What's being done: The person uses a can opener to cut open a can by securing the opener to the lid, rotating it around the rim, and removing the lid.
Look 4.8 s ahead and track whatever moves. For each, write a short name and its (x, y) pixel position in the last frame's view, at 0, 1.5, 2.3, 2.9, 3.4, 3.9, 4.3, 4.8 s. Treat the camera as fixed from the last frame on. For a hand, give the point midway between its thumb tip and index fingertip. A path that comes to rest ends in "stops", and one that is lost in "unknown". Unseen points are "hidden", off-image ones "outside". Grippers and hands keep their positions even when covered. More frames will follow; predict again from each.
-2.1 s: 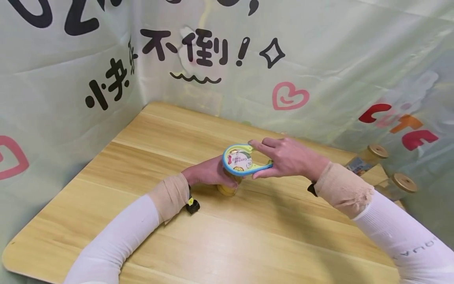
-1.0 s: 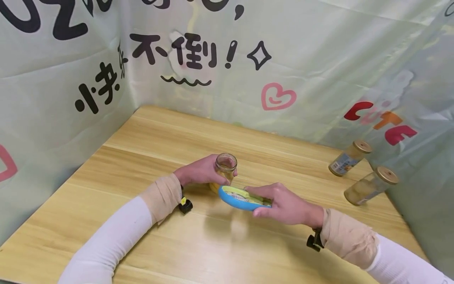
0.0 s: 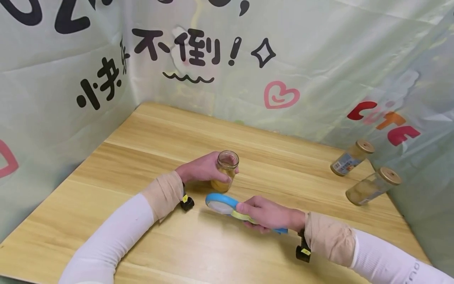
blue and yellow jar opener: (243, 212) (243, 219) (243, 221) (249, 221) (261, 219) (281, 223) (292, 224) (294, 228)
printed jar lid with white underside: (221, 207) (216, 213) (223, 213) (224, 212) (229, 212) stops
left hand: (237, 176) (236, 174) (236, 174) (237, 173) (237, 170) (238, 170) (238, 155) (241, 112)
right hand: (242, 216) (239, 219) (240, 220) (246, 219) (258, 216) (278, 221) (291, 221) (297, 225)

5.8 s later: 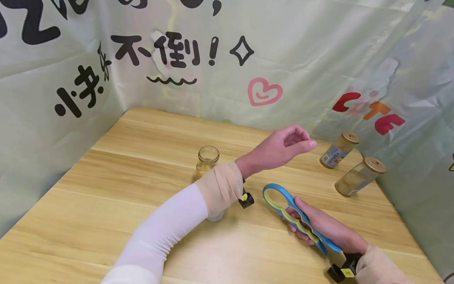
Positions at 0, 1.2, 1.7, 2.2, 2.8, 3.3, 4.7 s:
blue and yellow jar opener: (298, 219) (317, 222) (313, 224) (310, 226) stops
left hand: (316, 144) (328, 153) (334, 154) (341, 156) (351, 155) (356, 162) (369, 172)
right hand: (296, 209) (316, 218) (314, 223) (313, 228) (310, 230) stops

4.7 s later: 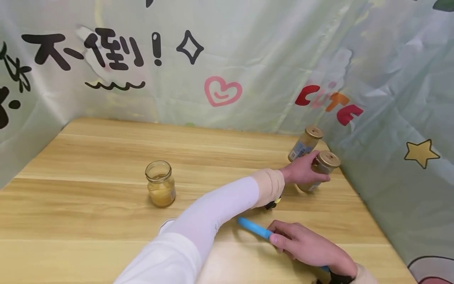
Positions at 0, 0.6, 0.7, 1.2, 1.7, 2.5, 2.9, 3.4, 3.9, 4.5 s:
blue and yellow jar opener: (275, 238) (276, 239) (275, 239) (276, 240) (275, 240) (274, 240) (272, 241) (270, 242) (264, 240) (259, 223)
tall glass jar with label: (316, 174) (302, 173) (299, 173) (286, 173) (272, 174) (250, 179) (241, 181) (227, 185) (217, 188) (210, 190)
gold metal jar lid: (329, 159) (314, 157) (311, 156) (297, 156) (281, 157) (258, 161) (248, 164) (234, 167) (223, 169) (215, 171)
left hand: (333, 168) (319, 165) (315, 165) (302, 164) (287, 167) (265, 171) (255, 175) (243, 179) (232, 181) (224, 182)
right hand: (276, 239) (277, 242) (276, 241) (277, 242) (277, 241) (277, 240) (274, 241) (271, 241) (265, 239) (259, 224)

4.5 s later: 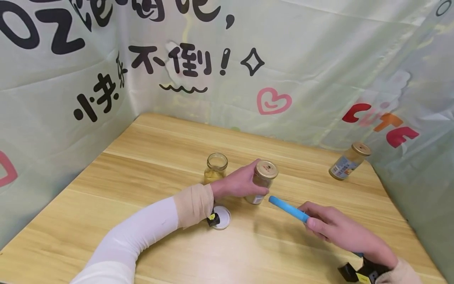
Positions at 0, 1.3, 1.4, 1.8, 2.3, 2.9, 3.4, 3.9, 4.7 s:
blue and yellow jar opener: (306, 220) (293, 176) (291, 176) (288, 177) (286, 176) (284, 176) (281, 177) (278, 179) (278, 179)
gold metal jar lid: (267, 169) (259, 168) stops
right hand: (307, 221) (291, 175) (289, 174) (286, 178) (284, 175) (281, 176) (279, 178) (274, 180) (274, 182)

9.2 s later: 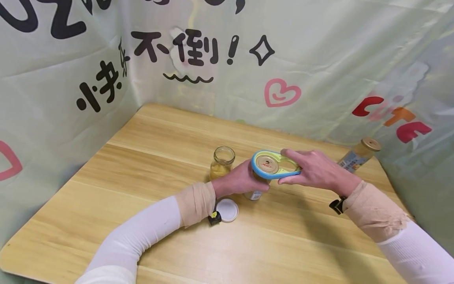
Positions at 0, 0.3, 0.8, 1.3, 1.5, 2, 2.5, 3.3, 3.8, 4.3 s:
blue and yellow jar opener: (291, 166) (290, 166) (290, 165) (290, 165) (291, 166) (292, 164) (293, 162) (299, 174) (307, 191) (310, 209)
gold metal jar lid: (267, 164) (267, 164) (267, 164) (267, 165) (268, 165) (268, 165) (269, 162) (275, 174) (282, 189) (284, 208)
right hand: (285, 171) (285, 170) (285, 170) (285, 170) (285, 171) (287, 170) (288, 167) (296, 178) (304, 194) (306, 213)

